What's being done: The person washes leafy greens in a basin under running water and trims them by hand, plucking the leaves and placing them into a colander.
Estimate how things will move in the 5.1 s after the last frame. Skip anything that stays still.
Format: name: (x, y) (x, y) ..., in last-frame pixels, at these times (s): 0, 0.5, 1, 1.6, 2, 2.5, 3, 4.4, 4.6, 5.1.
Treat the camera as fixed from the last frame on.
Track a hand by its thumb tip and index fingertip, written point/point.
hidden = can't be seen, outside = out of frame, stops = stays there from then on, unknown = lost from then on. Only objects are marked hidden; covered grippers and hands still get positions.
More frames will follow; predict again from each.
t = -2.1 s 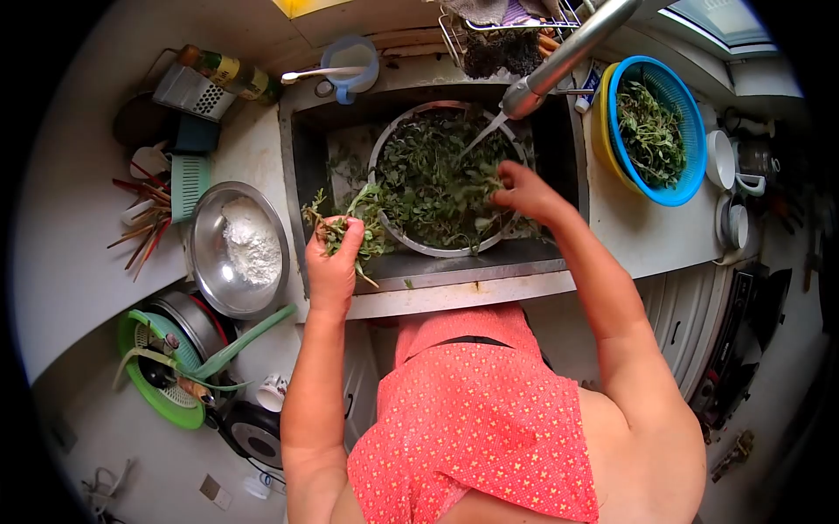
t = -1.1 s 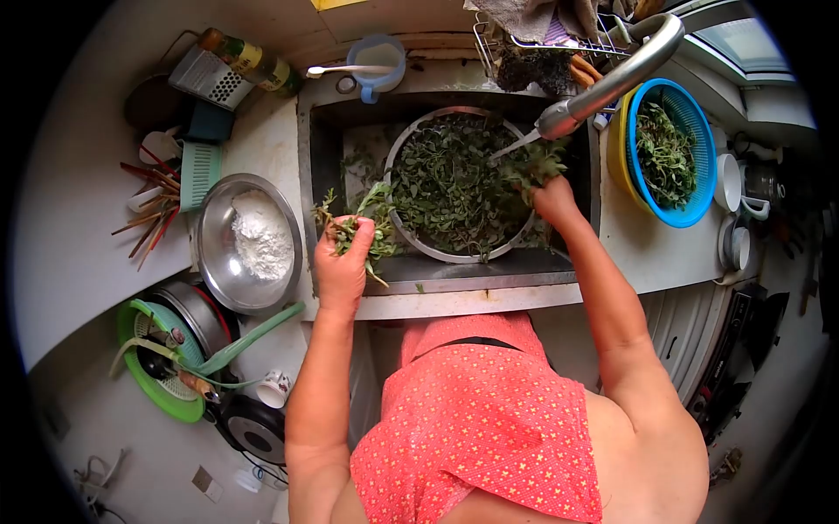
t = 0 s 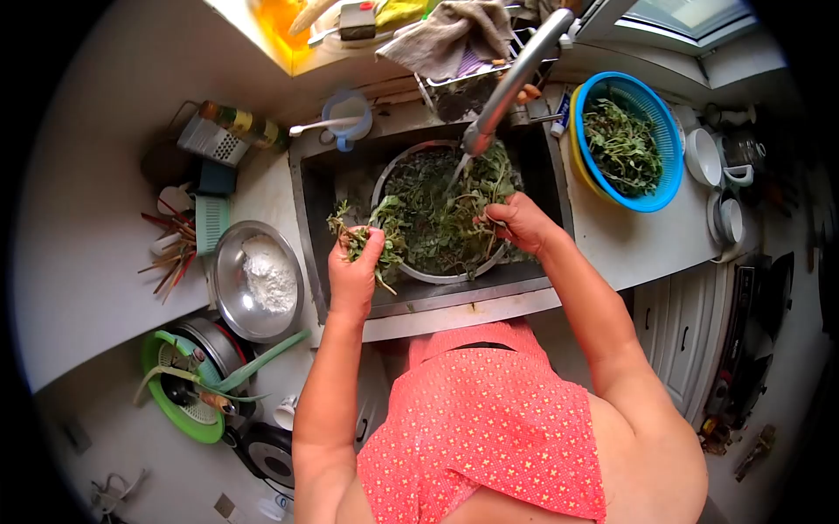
bunch of leafy greens: (371, 237) (416, 227) (481, 212) (470, 220) (463, 216) (464, 222) (461, 219) (430, 224) (432, 225) (460, 221)
left hand: (378, 235)/(378, 236) (441, 230)/(438, 226) (480, 225)/(464, 205) (472, 233)/(462, 213) (472, 239)/(464, 219) (470, 228)/(462, 213) (469, 227)/(458, 213) (407, 229)/(419, 229) (395, 236)/(408, 235) (422, 236)/(432, 241)
right hand: (485, 215)/(475, 211) (507, 215)/(489, 206) (502, 220)/(486, 220) (488, 230)/(471, 233) (475, 230)/(466, 221) (492, 213)/(486, 206) (497, 234)/(492, 225) (541, 222)/(535, 214) (547, 262)/(539, 248) (520, 218)/(516, 197)

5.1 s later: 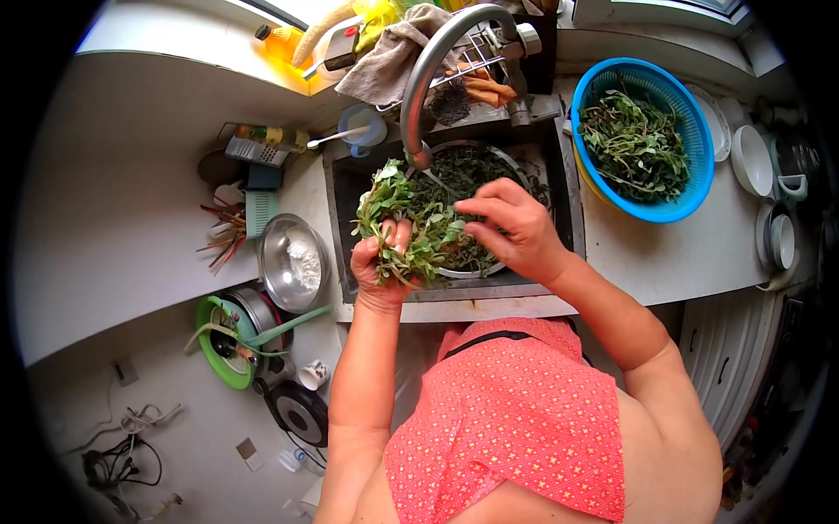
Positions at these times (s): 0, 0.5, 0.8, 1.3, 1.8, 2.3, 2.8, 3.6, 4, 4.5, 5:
bunch of leafy greens: (412, 228) (404, 238) (397, 239) (400, 233) (397, 231) (388, 231) (393, 232) (442, 227) (443, 236) (467, 226) (660, 134)
left hand: (372, 241)/(386, 244) (366, 252)/(381, 249) (361, 248)/(376, 247) (362, 240)/(375, 241) (352, 236)/(369, 236) (333, 235)/(348, 234) (347, 228)/(362, 223) (454, 245)/(454, 230) (444, 241)/(448, 232) (460, 239)/(463, 229) (676, 111)/(667, 120)
right hand: (465, 227)/(458, 207) (479, 223)/(477, 220) (533, 217)/(532, 214) (564, 270)/(562, 262) (472, 250)/(464, 206) (467, 237)/(465, 241) (485, 227)/(484, 239) (455, 238)/(456, 245) (452, 247)/(460, 243) (493, 281)/(489, 239) (569, 273)/(578, 241)

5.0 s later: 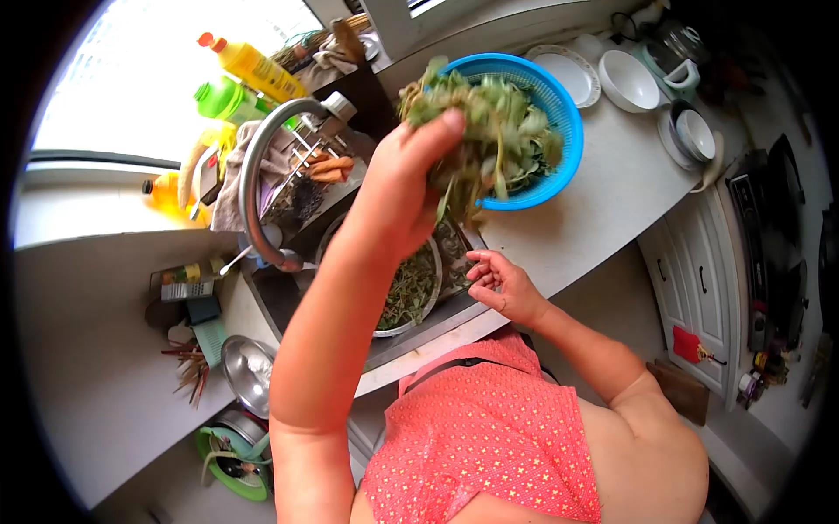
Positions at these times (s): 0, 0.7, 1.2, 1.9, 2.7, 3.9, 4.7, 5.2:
handful of leafy green sprigs: hidden hidden hidden hidden hidden hidden (338, 294) (320, 317)
left hand: (452, 111)/(467, 117) (465, 203)/(450, 173) (479, 177)/(486, 168) (460, 285)/(464, 267) (405, 323)/(402, 320) (366, 305)/(352, 282) (319, 317)/(313, 307) (307, 321)/(304, 308)
right hand: (471, 294)/(467, 261) (470, 290)/(465, 279) (482, 284)/(477, 276) (457, 275)/(452, 256) (423, 301)/(421, 289) (402, 299)/(390, 266) (369, 293)/(358, 266) (336, 299)/(331, 293)

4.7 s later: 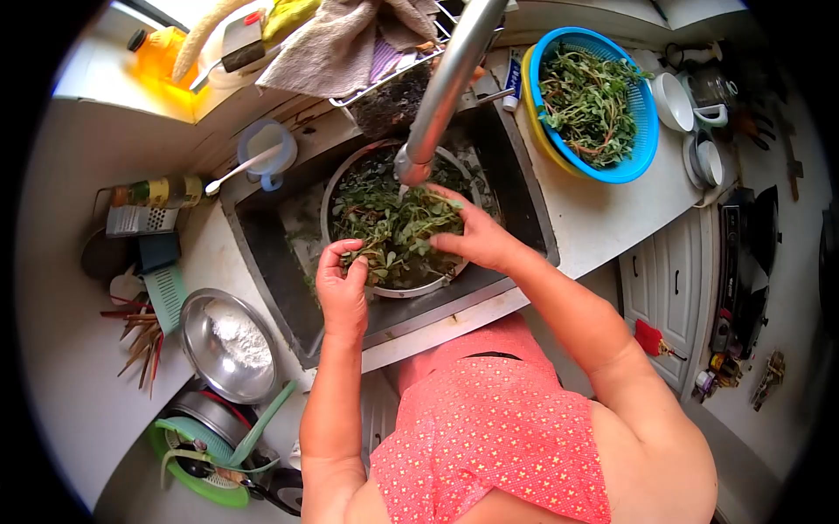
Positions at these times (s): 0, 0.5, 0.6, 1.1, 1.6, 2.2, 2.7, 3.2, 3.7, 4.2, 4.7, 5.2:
handful of leafy green sprigs: (397, 231) (380, 258) (382, 248) (359, 252) (402, 233) (417, 220) (411, 216) (413, 215) (424, 213) (429, 221) (417, 238) (428, 220)
left hand: (362, 260)/(356, 244) (360, 263)/(355, 243) (358, 253)/(354, 234) (325, 268)/(330, 258) (339, 233)/(343, 210) (392, 240)/(398, 228) (392, 235)/(392, 224) (366, 212)/(381, 198) (388, 217)/(393, 205) (402, 227)/(403, 213) (390, 218)/(390, 213) (383, 216)/(386, 215)
right hand: (440, 235)/(430, 199) (410, 236)/(401, 227) (415, 217)/(407, 214) (391, 240)/(374, 224) (416, 214)/(409, 207) (427, 186)/(417, 184) (420, 193)/(409, 182) (430, 200)/(425, 194) (436, 200)/(439, 215) (431, 209)/(430, 224) (421, 240)/(418, 245) (433, 209)/(428, 205)

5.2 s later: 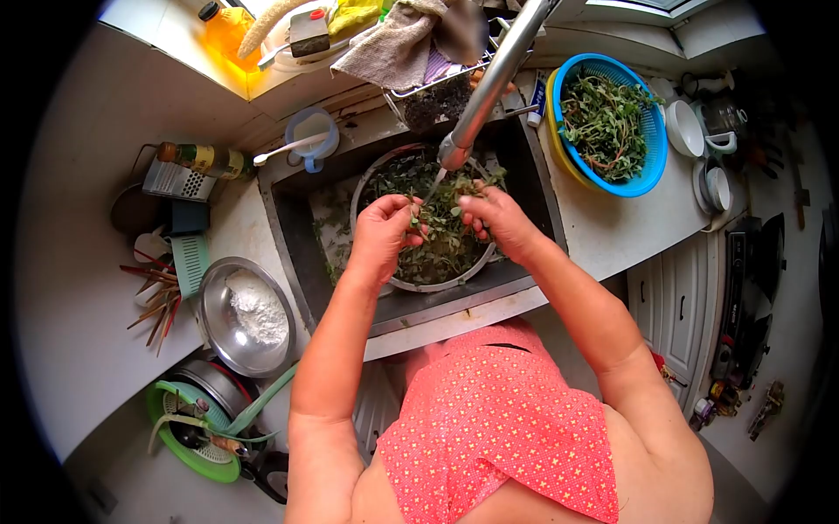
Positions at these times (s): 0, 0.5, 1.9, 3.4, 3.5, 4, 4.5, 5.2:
handful of leafy green sprigs: (452, 212) (439, 231) (419, 172) (455, 211) (455, 213) (457, 244) (455, 262) (438, 250)
left hand: (413, 205)/(415, 205) (419, 228)/(421, 231) (356, 259)/(342, 240) (434, 216)/(430, 208) (438, 219)/(434, 209) (440, 260)/(438, 258) (443, 277)/(444, 271) (424, 259)/(424, 264)
right hand: (458, 203)/(453, 200) (448, 232)/(447, 222) (404, 179)/(410, 166) (452, 228)/(447, 212) (453, 230)/(449, 216) (463, 256)/(467, 242) (464, 274)/(467, 263) (432, 261)/(434, 257)

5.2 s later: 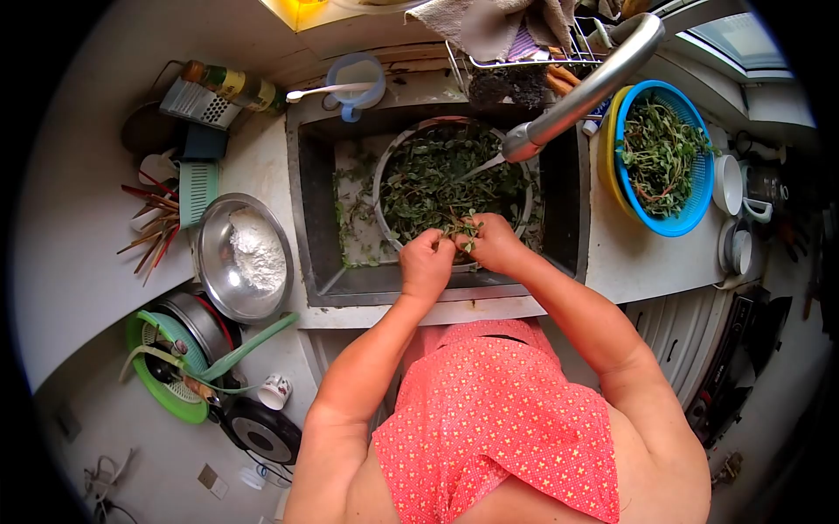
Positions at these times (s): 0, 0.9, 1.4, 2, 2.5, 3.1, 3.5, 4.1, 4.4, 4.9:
handful of leafy green sprigs: (463, 234) (470, 264) (489, 272) (527, 279) (543, 189) (493, 172) (480, 192) (519, 213) (512, 209) (497, 204)
left hand: (446, 240)/(444, 244) (449, 279)/(443, 277) (429, 254)/(423, 256) (442, 202)/(429, 203) (483, 185)/(479, 189) (472, 170)/(469, 173) (465, 185)/(458, 188) (390, 213)/(394, 213) (376, 242)/(370, 227) (412, 246)/(412, 233)
right hand: (454, 244)/(456, 240) (463, 281)/(469, 284) (481, 289)/(475, 292) (513, 289)/(509, 294) (514, 196)/(520, 180) (493, 186)/(497, 172) (492, 201)/(498, 192) (518, 174)/(508, 177) (526, 166)/(516, 166) (513, 163)/(504, 162)

